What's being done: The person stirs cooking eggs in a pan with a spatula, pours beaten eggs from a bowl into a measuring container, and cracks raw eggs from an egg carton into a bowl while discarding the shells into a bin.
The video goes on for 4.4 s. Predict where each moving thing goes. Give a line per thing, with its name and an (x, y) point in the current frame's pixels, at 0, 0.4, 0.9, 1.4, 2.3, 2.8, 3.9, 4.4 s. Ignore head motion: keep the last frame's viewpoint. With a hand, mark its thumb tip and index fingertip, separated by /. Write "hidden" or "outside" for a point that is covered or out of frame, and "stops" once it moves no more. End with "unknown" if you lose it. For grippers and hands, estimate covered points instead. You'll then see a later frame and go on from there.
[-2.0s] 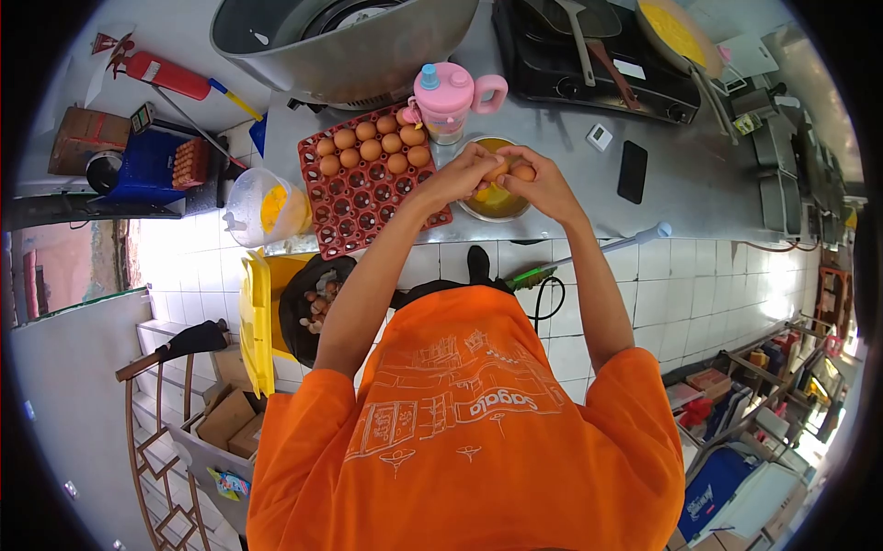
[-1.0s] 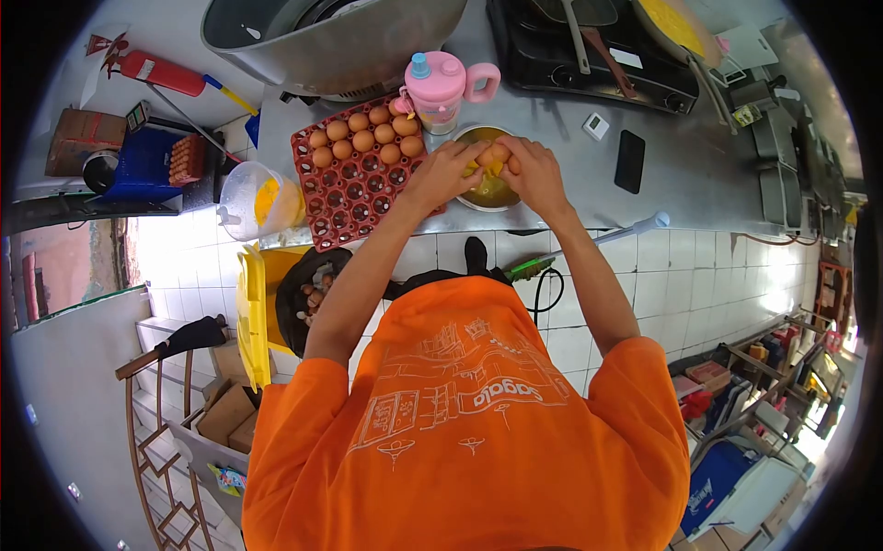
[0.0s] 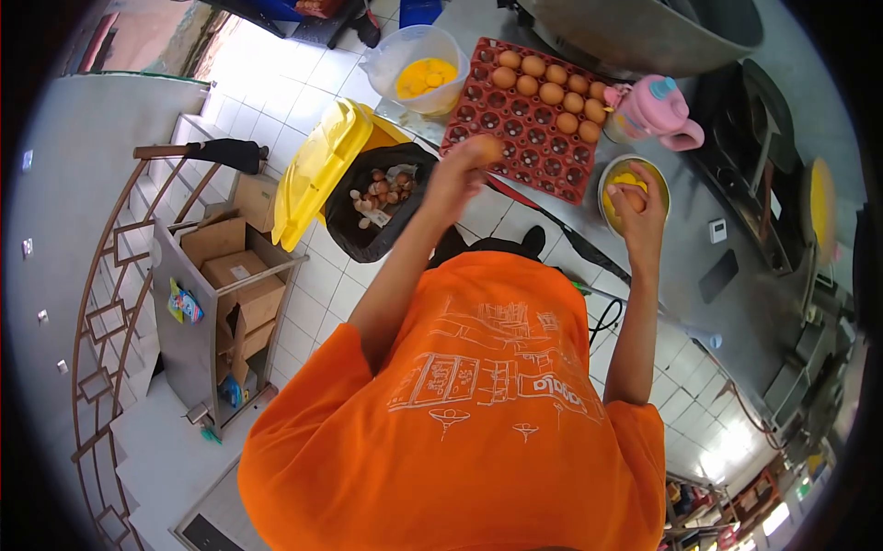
brown egg: (631, 200) (629, 184) (658, 223) (707, 224) (679, 221) (673, 214) (662, 205) (663, 210)
brown egg: (504, 77) (504, 77) (569, 119) (641, 180) (639, 193) (643, 199) hidden (635, 200)
left hand: (475, 147)/(486, 142) (384, 187)/(382, 189) (507, 86)/(510, 61) (645, 164)/(646, 185) (662, 172)/(657, 191) (667, 221)/(668, 201) (655, 212)/(672, 190) (651, 217)/(662, 196)
right hand: (610, 187)/(630, 165) (611, 172)/(623, 159) (657, 211)/(663, 200) (688, 215)/(725, 215) (694, 217)/(678, 217) (671, 229)/(674, 208) (655, 215)/(665, 203) (657, 220)/(667, 204)

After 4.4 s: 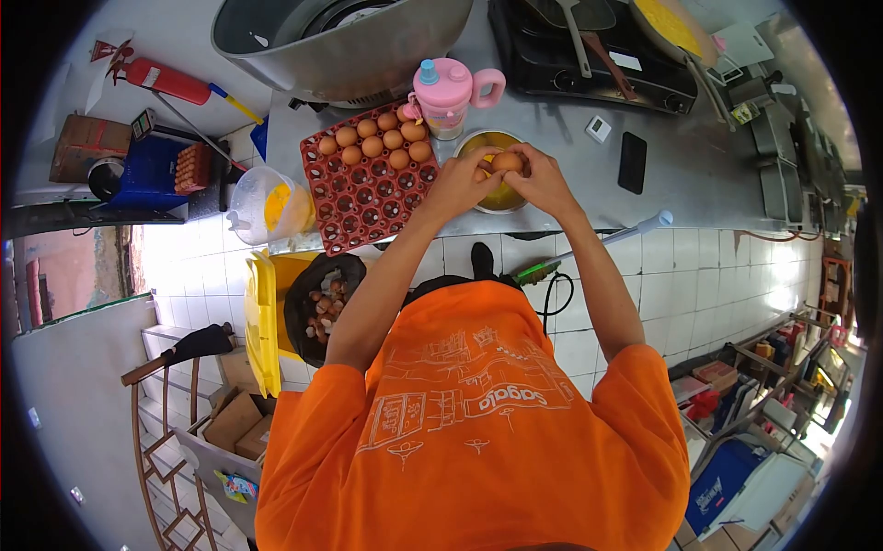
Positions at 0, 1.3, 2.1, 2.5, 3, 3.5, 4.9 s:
brown egg: (508, 163) (508, 164) (506, 164) (503, 168) (509, 151) (436, 185) hidden
brown egg: (480, 175) (481, 180) hidden hidden hidden (416, 224) (416, 194)
brown egg: (350, 154) (350, 154) (350, 154) (350, 154) (350, 154) (350, 154) (458, 166)
left hand: (500, 178)/(498, 153) (501, 181)/(499, 153) (501, 178)/(496, 151) (492, 180)/(497, 152) (498, 165)/(505, 136) (437, 196)/(434, 176) (401, 177)/(429, 187)
right hand: (507, 175)/(511, 154) (507, 179)/(508, 155) (506, 171)/(507, 154) (514, 180)/(508, 153) (522, 169)/(515, 135) (441, 199)/(437, 170) (450, 172)/(454, 154)

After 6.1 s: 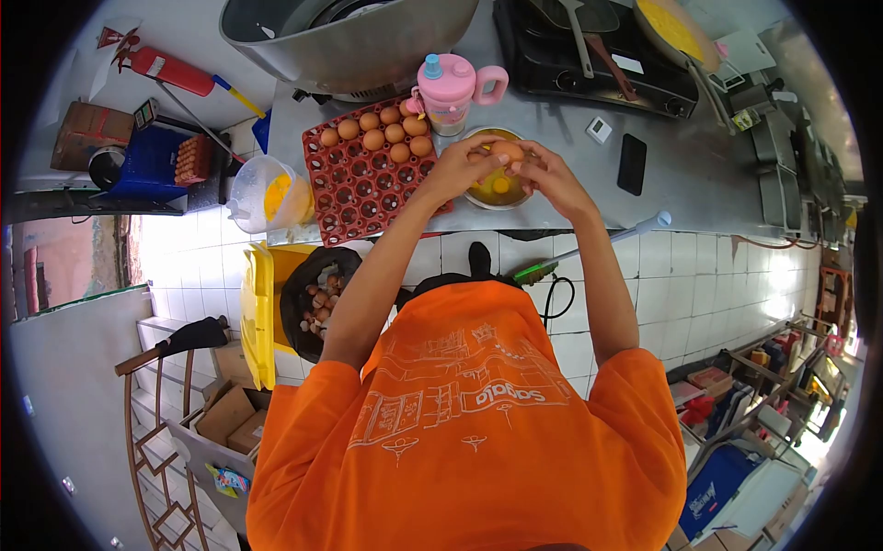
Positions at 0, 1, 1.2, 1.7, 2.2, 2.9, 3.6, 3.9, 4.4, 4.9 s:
brown egg: hidden hidden hidden hidden hidden (326, 261) (315, 290) (374, 192) (484, 156) (480, 159)
brown egg: (506, 153) (502, 157) (500, 156) (493, 152) (491, 149) (355, 215) hidden hidden hidden hidden
brown egg: (399, 153) (399, 153) (399, 153) (399, 153) (399, 153) (399, 153) (397, 151) (421, 157) (515, 154) (520, 160)
left hand: (504, 157)/(500, 142) (499, 169)/(495, 142) (497, 168)/(496, 141) (484, 163)/(492, 138) (486, 160)/(490, 132) (306, 241)/(329, 231) (302, 278)/(314, 274) (363, 179)/(379, 176) (480, 138)/(496, 144) (499, 151)/(503, 150)
right hand: (520, 156)/(511, 150) (504, 165)/(502, 143) (502, 167)/(501, 146) (520, 171)/(511, 143) (526, 169)/(515, 133) (358, 225)/(347, 209) (399, 161)/(384, 143) (418, 153)/(415, 148) (501, 167)/(518, 137) (534, 147)/(520, 148)

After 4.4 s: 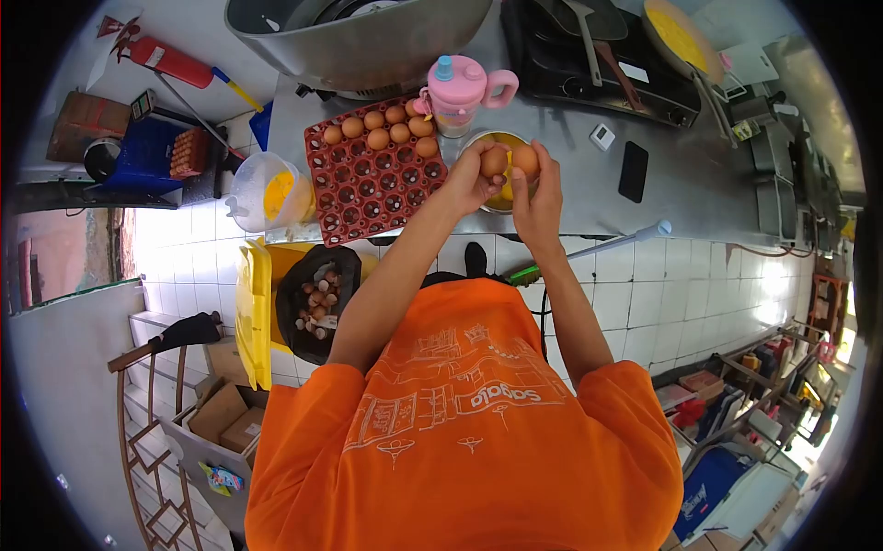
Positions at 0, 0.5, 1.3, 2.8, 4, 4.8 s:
brown egg: (493, 161) (489, 164) (488, 171) hidden (392, 218) (496, 169)
brown egg: (524, 161) (527, 166) (508, 162) (496, 164) hidden hidden
brown egg: (426, 147) (426, 147) (426, 147) (426, 147) (444, 149) (540, 160)
left hand: (490, 142)/(505, 149) (510, 157)/(512, 156) (508, 176)/(506, 148) (499, 170)/(496, 151) (376, 202)/(393, 206) (505, 140)/(513, 155)
right hand: (511, 174)/(530, 144) (543, 154)/(529, 155) (512, 174)/(512, 154) (498, 184)/(499, 158) (436, 164)/(445, 131) (544, 163)/(534, 157)

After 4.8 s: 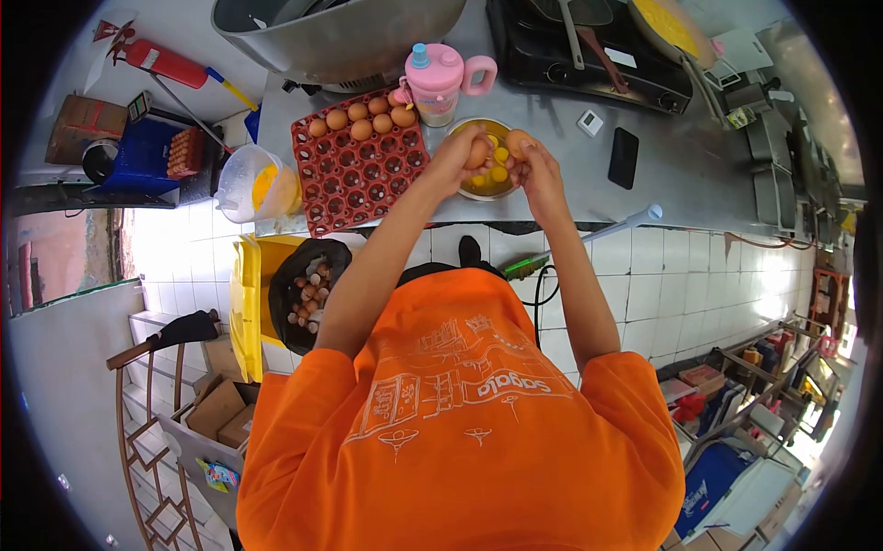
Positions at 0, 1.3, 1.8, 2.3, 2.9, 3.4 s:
brown egg: (475, 153) hidden hidden hidden (323, 275) (317, 319)
brown egg: (520, 143) (486, 148) (484, 145) (490, 144) (295, 236) hidden
left hand: (482, 123)/(492, 139) (485, 160)/(479, 135) (475, 155)/(479, 129) (478, 145)/(477, 141) (304, 267)/(316, 262) (302, 314)/(310, 307)
right hand: (522, 144)/(513, 140) (489, 159)/(490, 138) (504, 158)/(493, 130) (497, 164)/(495, 136) (302, 255)/(289, 221) (344, 199)/(347, 188)

